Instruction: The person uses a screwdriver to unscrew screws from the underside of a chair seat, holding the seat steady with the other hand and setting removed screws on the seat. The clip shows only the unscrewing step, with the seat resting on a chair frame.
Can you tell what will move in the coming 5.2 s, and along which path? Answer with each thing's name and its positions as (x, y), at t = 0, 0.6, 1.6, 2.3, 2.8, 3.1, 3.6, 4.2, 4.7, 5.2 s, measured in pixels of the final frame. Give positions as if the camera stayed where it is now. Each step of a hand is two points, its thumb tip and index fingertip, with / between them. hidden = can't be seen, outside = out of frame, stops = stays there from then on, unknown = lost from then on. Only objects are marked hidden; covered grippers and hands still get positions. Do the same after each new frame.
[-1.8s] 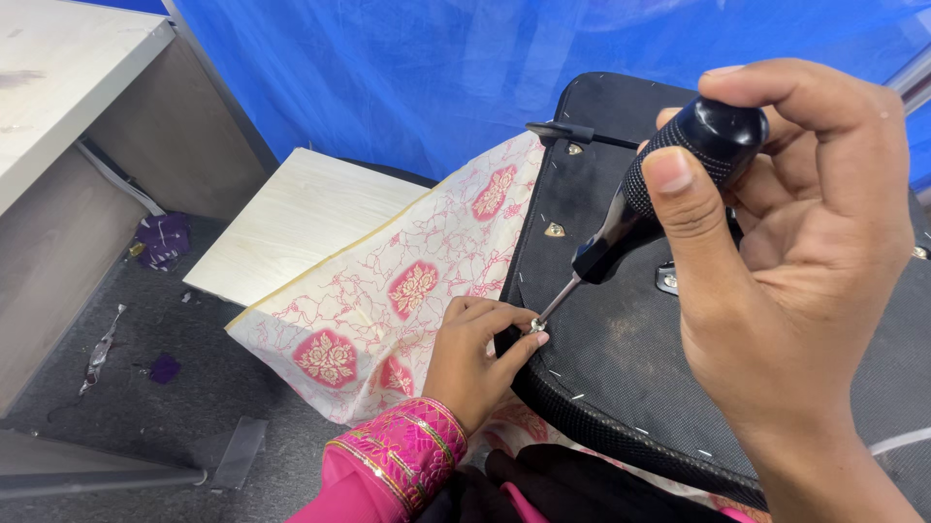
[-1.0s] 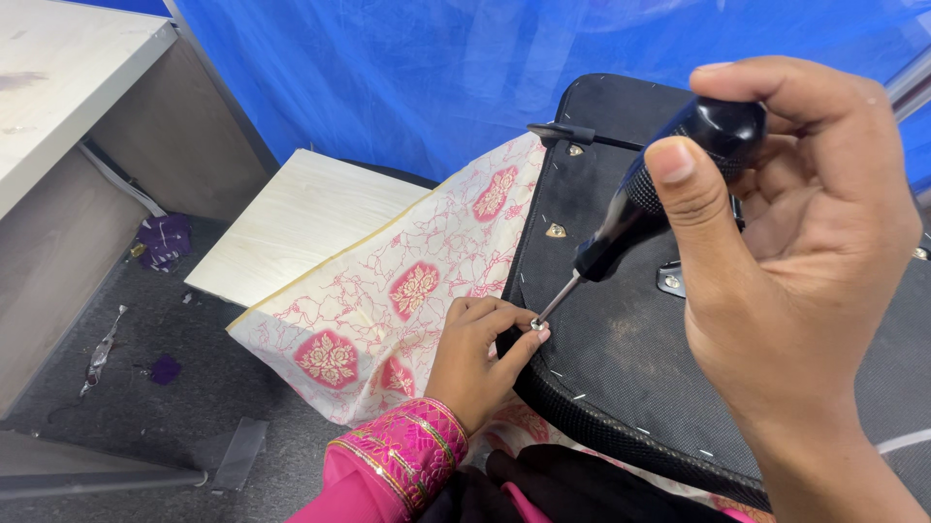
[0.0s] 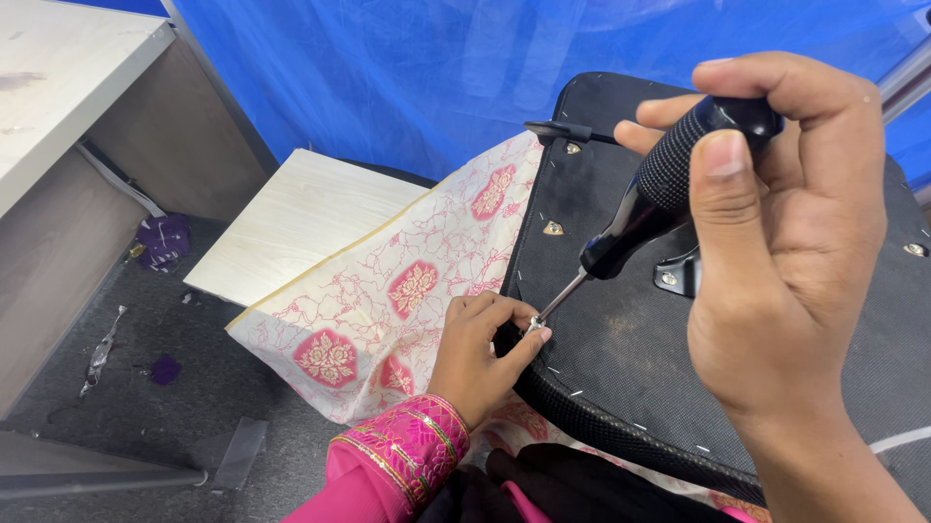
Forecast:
black-handled screwdriver: (643, 214) (641, 211) (640, 208) (641, 201) (646, 218) (650, 215) (654, 222) (654, 232) (762, 231) (782, 264)
silver screw: (537, 325) (539, 326) (532, 330) (536, 329) (543, 337) (547, 341) (545, 344) (546, 349) (532, 327) (560, 311)
left hand: (542, 335)/(532, 324) (542, 334)/(531, 325) (541, 333)/(533, 328) (538, 339)/(539, 324) (545, 341)/(541, 327) (543, 339)/(539, 324) (541, 337)/(533, 325) (547, 339)/(529, 334) (553, 328)/(523, 323) (574, 311)/(557, 300)
right hand: (709, 130)/(725, 97) (714, 129)/(722, 77) (750, 116)/(718, 79) (714, 124)/(727, 75) (695, 124)/(743, 95) (733, 137)/(730, 90) (773, 164)/(742, 103) (740, 167)/(744, 113) (793, 174)/(848, 106) (787, 219)/(852, 157)

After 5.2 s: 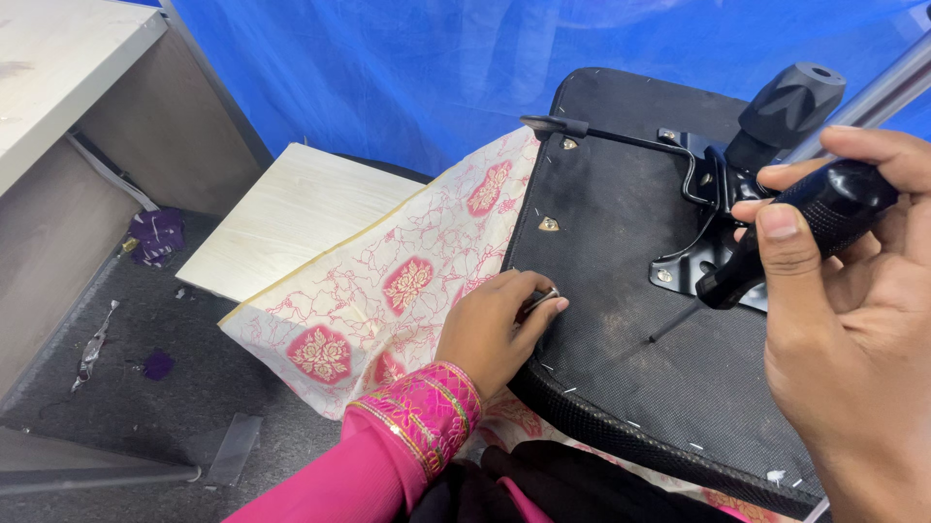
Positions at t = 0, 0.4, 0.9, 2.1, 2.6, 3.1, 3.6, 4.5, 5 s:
black-handled screwdriver: (764, 251) (783, 266) (817, 291) (775, 256) (755, 229) (672, 144) (654, 141) (604, 106) (605, 110)
silver screw: (545, 296) (614, 273) (633, 269) (634, 292) (647, 269) stops
silver screw: (548, 224) (548, 224) (548, 224) (548, 224) (548, 224) (555, 199) (556, 198) (558, 184) (555, 179)
left hand: (563, 303)/(547, 292) (607, 274)/(617, 266) (628, 272)/(636, 261) (617, 306)/(646, 275) (527, 203)/(526, 170) (551, 230)/(541, 211) (556, 229)/(540, 212) (557, 221)/(543, 203) (544, 223)/(540, 205)
right hand: (769, 207)/(832, 146) (803, 227)/(882, 181) (850, 257)/outside (795, 219)/(880, 177) (761, 216)/(917, 129) (681, 118)/(791, 58) (658, 116)/(744, 56) outside/(613, 42) (652, 10)/(613, 58)

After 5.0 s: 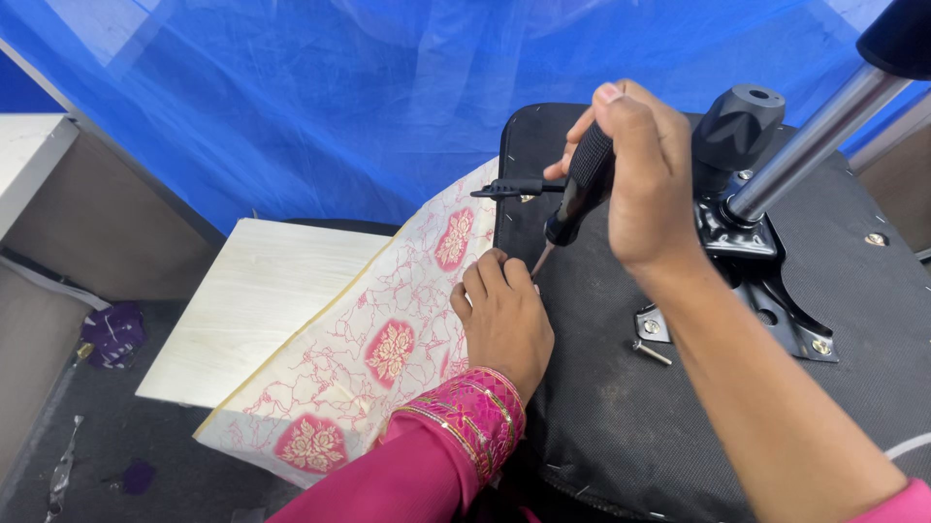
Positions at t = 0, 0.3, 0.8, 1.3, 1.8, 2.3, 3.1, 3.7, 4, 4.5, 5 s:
black-handled screwdriver: (576, 196) (583, 196) (575, 206) (554, 193) (566, 209) (565, 196) (561, 196) (563, 212) (563, 200) stops
right hand: (613, 91)/(576, 138) (626, 89)/(593, 126) (631, 93)/(592, 137) (621, 72)/(564, 103) (616, 77)/(577, 143) (630, 73)/(577, 93) (596, 76)/(577, 96) (591, 103)/(583, 124) (625, 72)/(593, 114) (576, 120)/(582, 120) (620, 97)/(567, 114)

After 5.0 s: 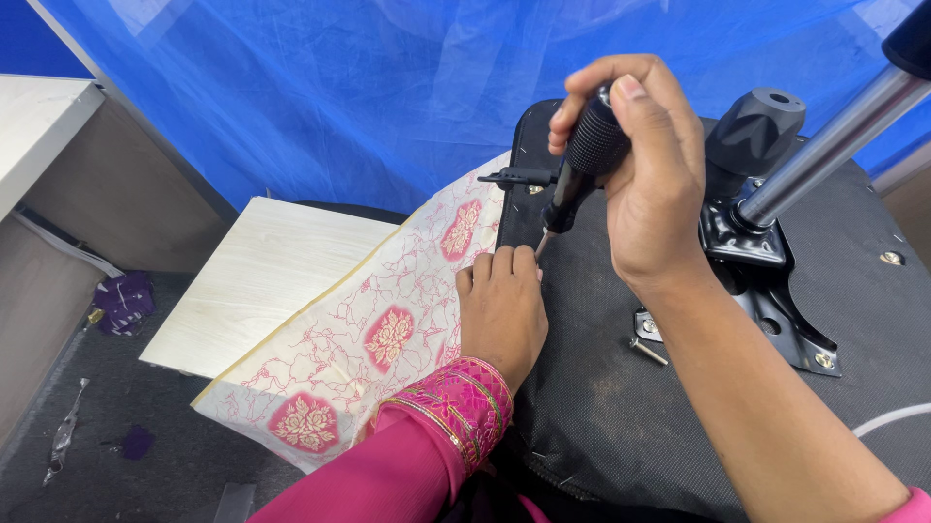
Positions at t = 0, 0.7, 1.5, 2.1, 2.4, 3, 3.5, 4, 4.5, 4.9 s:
black-handled screwdriver: (572, 187) (566, 189) (582, 201) (575, 189) (582, 201) (570, 186) (566, 205) (574, 194) (565, 191) (573, 194)
right hand: (632, 81)/(577, 98) (598, 93)/(583, 110) (604, 93)/(592, 119) (637, 73)/(573, 108) (631, 90)/(597, 151) (629, 75)/(575, 103) (591, 125)/(599, 133) (651, 101)/(577, 120) (611, 112)/(595, 124) (654, 96)/(579, 111)

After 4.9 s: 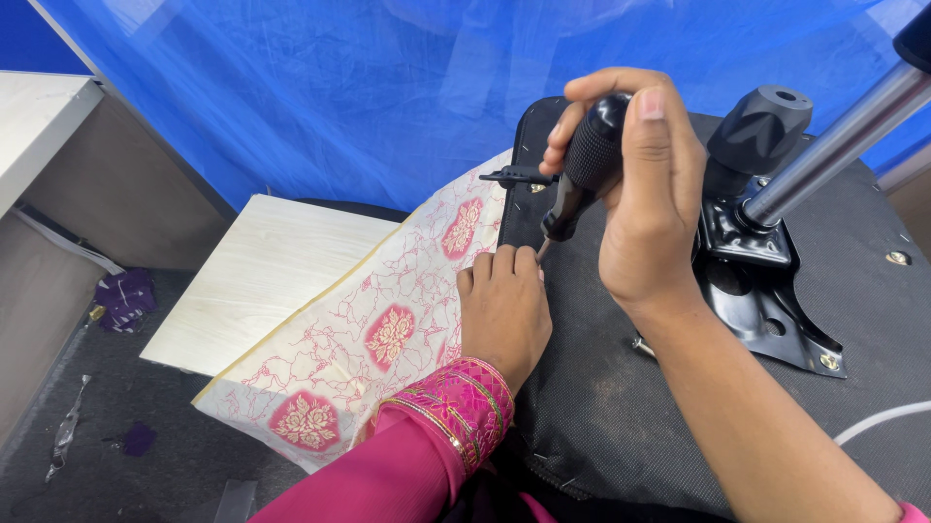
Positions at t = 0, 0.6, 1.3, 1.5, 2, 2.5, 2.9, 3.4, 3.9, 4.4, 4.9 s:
right hand: (656, 95)/(579, 110) (602, 114)/(585, 118) (609, 123)/(570, 108) (575, 121)/(598, 110) (625, 96)/(591, 107) (668, 117)/(605, 109) (599, 115)/(614, 119) (614, 112)/(608, 106) (618, 134)/(576, 131) (591, 128)/(623, 102) (603, 125)/(596, 98)

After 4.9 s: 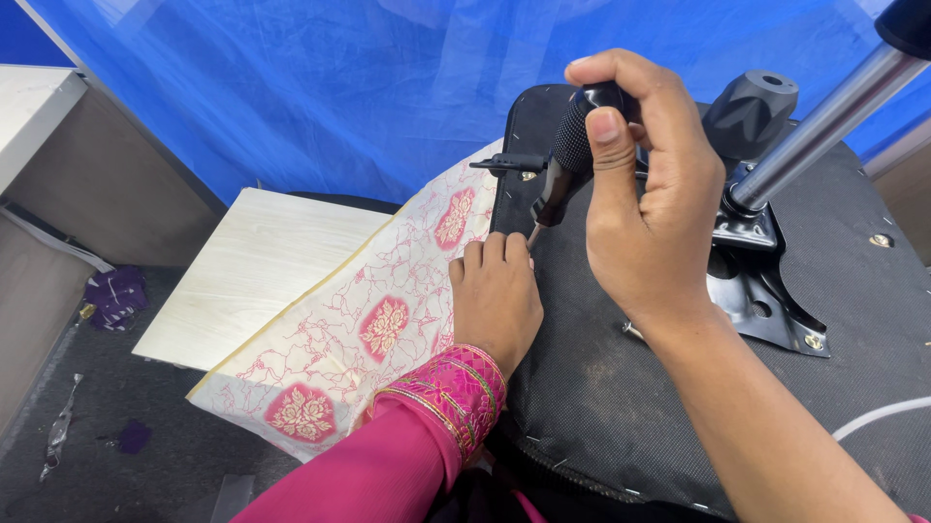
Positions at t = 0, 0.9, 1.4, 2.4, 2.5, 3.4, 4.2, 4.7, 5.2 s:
black-handled screwdriver: (563, 182) (562, 179) (564, 181) (542, 176) (543, 178) (541, 179) (551, 182) stops
right hand: (589, 103)/(581, 77) (592, 103)/(580, 78) (563, 101)/(582, 82) (531, 114)/(557, 69) (532, 111)/(552, 77) (530, 123)/(545, 76) (538, 116)/(556, 81) (568, 99)/(570, 72) (568, 108)/(566, 87)

